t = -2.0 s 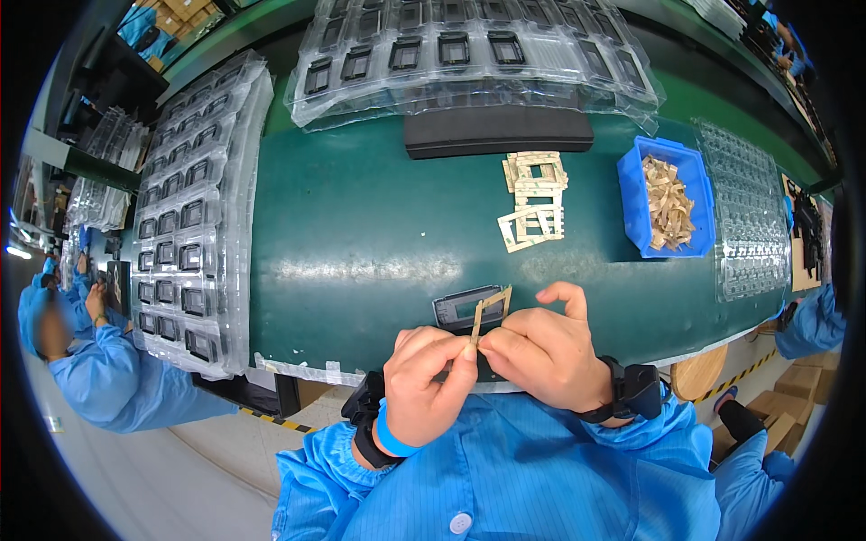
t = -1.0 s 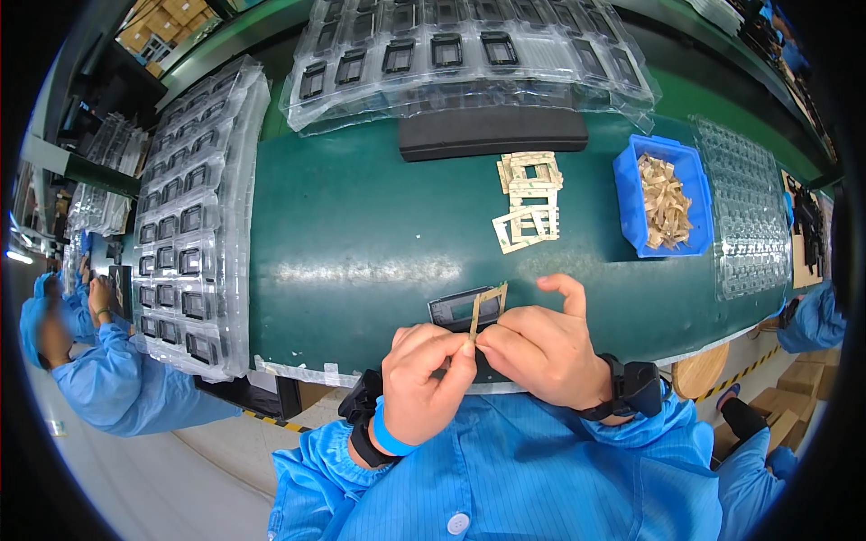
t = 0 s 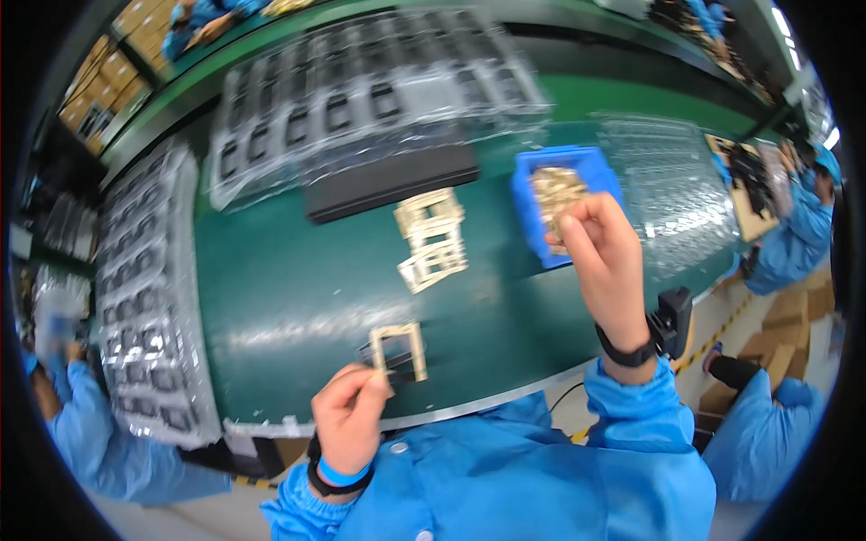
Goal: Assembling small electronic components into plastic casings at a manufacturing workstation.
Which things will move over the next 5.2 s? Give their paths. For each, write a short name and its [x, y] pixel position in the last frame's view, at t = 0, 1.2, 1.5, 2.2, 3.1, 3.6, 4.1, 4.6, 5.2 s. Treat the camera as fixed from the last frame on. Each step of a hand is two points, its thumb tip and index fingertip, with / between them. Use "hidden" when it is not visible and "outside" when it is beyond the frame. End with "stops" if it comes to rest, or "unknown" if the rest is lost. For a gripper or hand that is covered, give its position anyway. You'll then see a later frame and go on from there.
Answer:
black adhesive frame with tan backing: [398, 354] [408, 340] [407, 348] [405, 355] [423, 383] [412, 383] [417, 414] [450, 338] [408, 348]
left hand: [377, 377]/[390, 388] [411, 368]/[415, 365] [409, 370]/[413, 368] [408, 378]/[411, 369] [404, 383]/[407, 379] [381, 394]/[381, 388] [401, 435]/[401, 431] [384, 383]/[370, 365] [391, 379]/[364, 346]
right hand: [563, 221]/[567, 226] [437, 377]/[422, 353] [434, 375]/[418, 358] [442, 346]/[439, 337] [528, 193]/[533, 199] [463, 326]/[456, 338] [425, 394]/[421, 410] [468, 323]/[463, 314] [423, 344]/[432, 347]

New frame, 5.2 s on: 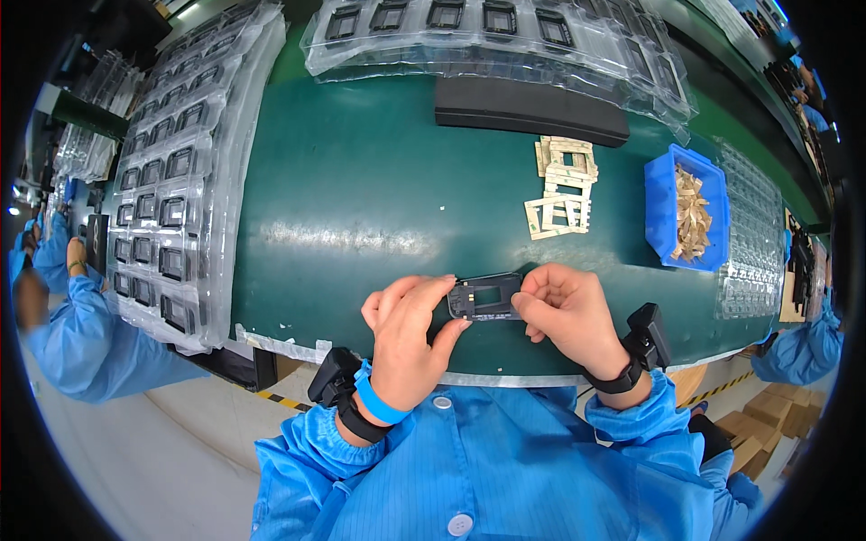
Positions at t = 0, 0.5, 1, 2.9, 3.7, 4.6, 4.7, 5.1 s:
left hand: [458, 325]/[449, 280] [463, 328]/[458, 310] [462, 331]/[459, 311] [460, 324]/[461, 284] [466, 273]/[471, 247] [475, 272]/[479, 257] [475, 285]/[477, 269] [475, 326]/[482, 317]
right hand: [512, 296]/[518, 302] [512, 295]/[518, 296] [511, 296]/[519, 298] [513, 291]/[518, 289] [512, 277]/[511, 266] [514, 268]/[519, 273] [512, 273]/[518, 277] [655, 246]/[663, 235]

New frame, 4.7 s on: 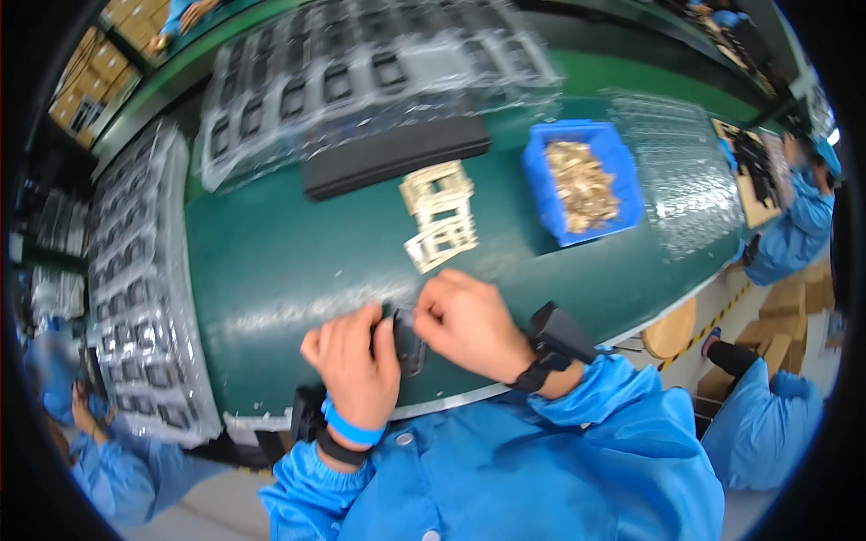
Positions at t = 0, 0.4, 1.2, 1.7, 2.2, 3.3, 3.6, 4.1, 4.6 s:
left hand: [392, 330]/[387, 316] [413, 363]/[413, 354] [412, 361]/[413, 352] [415, 360]/[414, 352] [404, 367]/[409, 360] [406, 375]/[416, 363] stops
right hand: [422, 309]/[430, 309] [552, 233]/[555, 221] [567, 189]/[564, 165] [580, 189]/[592, 172] [614, 175]/[616, 161] [448, 350]/[426, 338] [416, 340]/[403, 335] [403, 335]/[399, 330] [464, 294]/[452, 290]

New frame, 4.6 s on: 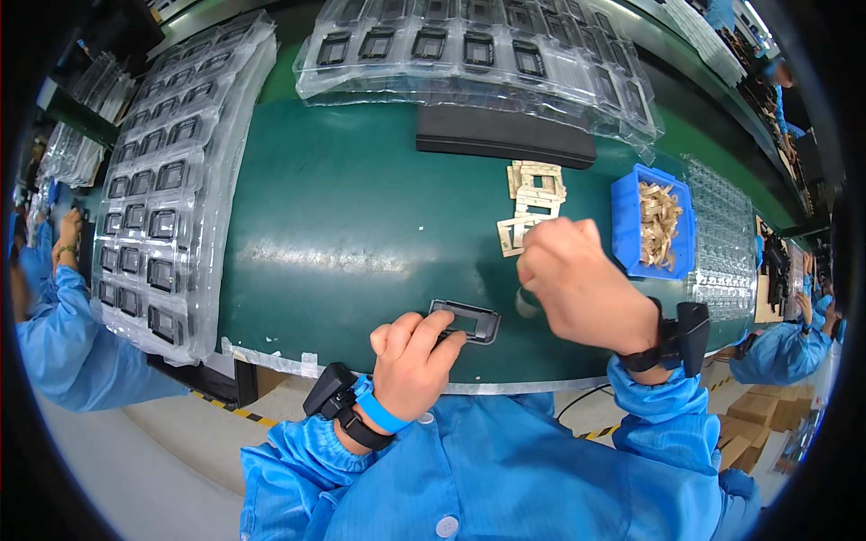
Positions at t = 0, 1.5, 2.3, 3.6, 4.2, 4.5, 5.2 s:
left hand: [444, 348]/[459, 340] [452, 321]/[435, 297] [457, 341]/[449, 294] [460, 357]/[444, 330] [461, 357]/[431, 304] [437, 351]/[416, 299] [448, 320]/[445, 311]
right hand: [537, 287]/[531, 280] [475, 305]/[488, 306] [477, 332]/[469, 308] [472, 308]/[476, 299] [596, 266]/[605, 265] [677, 207]/[677, 203] [478, 324]/[475, 308]

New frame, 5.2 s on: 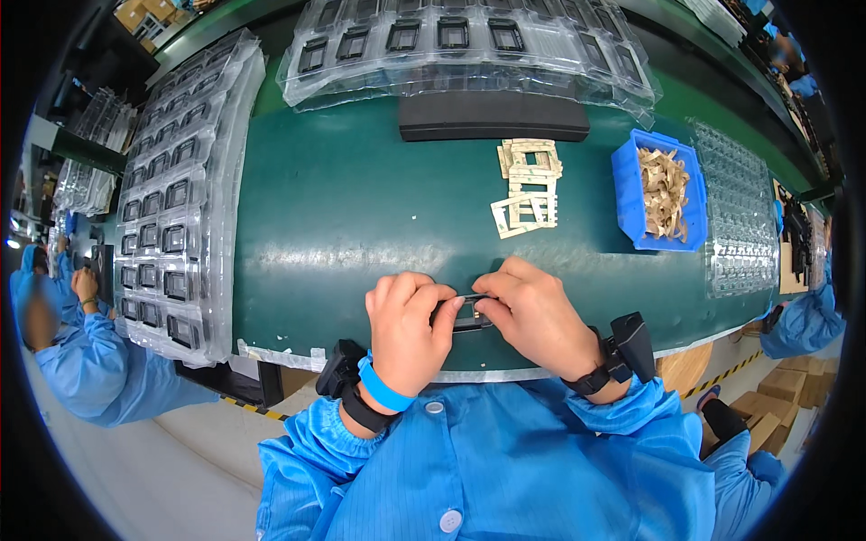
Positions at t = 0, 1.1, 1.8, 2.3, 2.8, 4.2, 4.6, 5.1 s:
black plastic casing: [467, 312] [537, 48] [555, 40] stops
black adhesive frame with tan backing: [467, 312] [537, 48] [555, 40] stops
black plastic casing: [593, 53] hidden [596, 59] [437, 289] [477, 321] hidden [474, 317] [474, 317]
black adhesive frame with tan backing: [514, 216] [514, 216] [514, 216] [514, 216] [515, 224] [492, 288] [485, 280] [500, 296]
left hand: [453, 305]/[449, 297] [446, 309]/[442, 281] [452, 306]/[449, 289] [432, 299]/[436, 275] [466, 308]/[465, 301] [466, 312]/[470, 309] [450, 299]/[464, 305] [461, 310]/[471, 313]
right hand: [483, 307]/[479, 292] [568, 67]/[569, 67] [594, 63]/[606, 64] [447, 316]/[449, 311] [517, 243]/[519, 233] [482, 317]/[486, 308] [595, 266]/[605, 264] [625, 233]/[623, 222]

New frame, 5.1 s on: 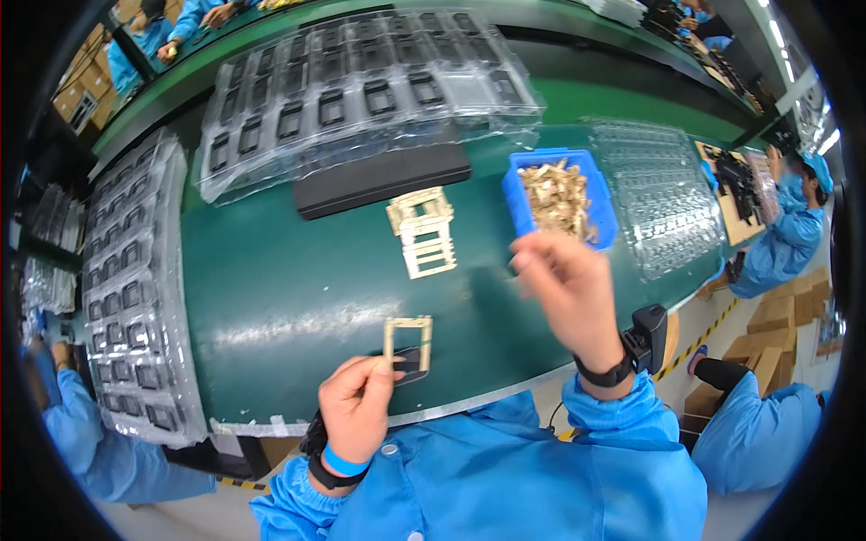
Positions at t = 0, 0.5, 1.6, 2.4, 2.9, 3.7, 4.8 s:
black adhesive frame with tan backing: [407, 346] [399, 349] [560, 237] [521, 263] [496, 279] [430, 316] [409, 371]
left hand: [383, 363]/[396, 364] [393, 362]/[394, 355] [334, 350]/[339, 351] [544, 219]/[536, 220] [476, 252]/[467, 257] [378, 379]/[352, 339] [414, 399]/[391, 381]
right hand: [520, 258]/[518, 247] [427, 345]/[422, 332] [581, 244]/[575, 240] [606, 230]/[605, 221] [515, 282]/[509, 269] [456, 314]/[462, 314] [434, 369]/[439, 370]

